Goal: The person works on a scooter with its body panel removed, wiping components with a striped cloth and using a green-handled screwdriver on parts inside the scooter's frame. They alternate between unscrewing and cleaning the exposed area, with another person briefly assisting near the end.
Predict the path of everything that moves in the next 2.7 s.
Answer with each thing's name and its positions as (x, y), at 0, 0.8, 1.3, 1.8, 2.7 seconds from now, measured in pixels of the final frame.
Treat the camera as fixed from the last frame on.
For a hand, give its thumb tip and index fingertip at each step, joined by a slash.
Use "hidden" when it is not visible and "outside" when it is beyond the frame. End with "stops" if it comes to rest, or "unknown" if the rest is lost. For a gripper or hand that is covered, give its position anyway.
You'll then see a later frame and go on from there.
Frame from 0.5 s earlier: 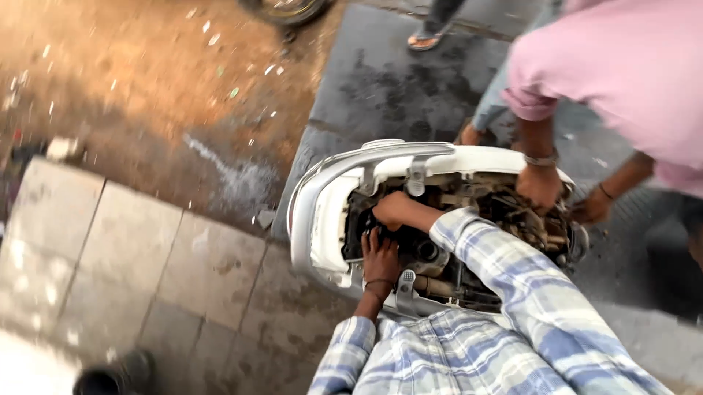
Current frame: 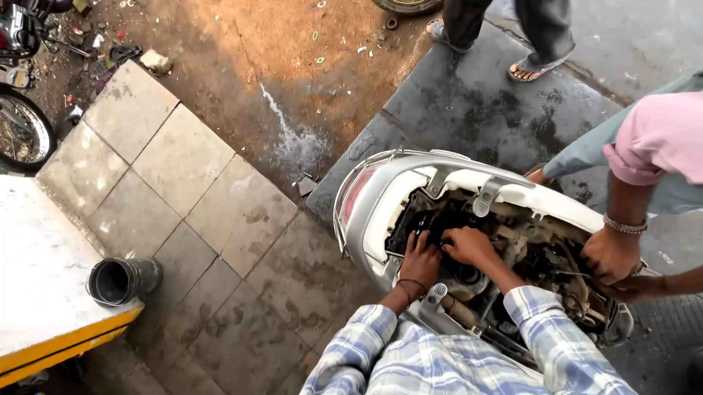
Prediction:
green-handled screwdriver: (445, 241) (447, 237) hidden hidden (459, 258)
right hand: (446, 245)/(445, 235) (449, 243)/(446, 234) (447, 229)/(439, 228) (454, 231)/(446, 225) (461, 264)/(460, 255)

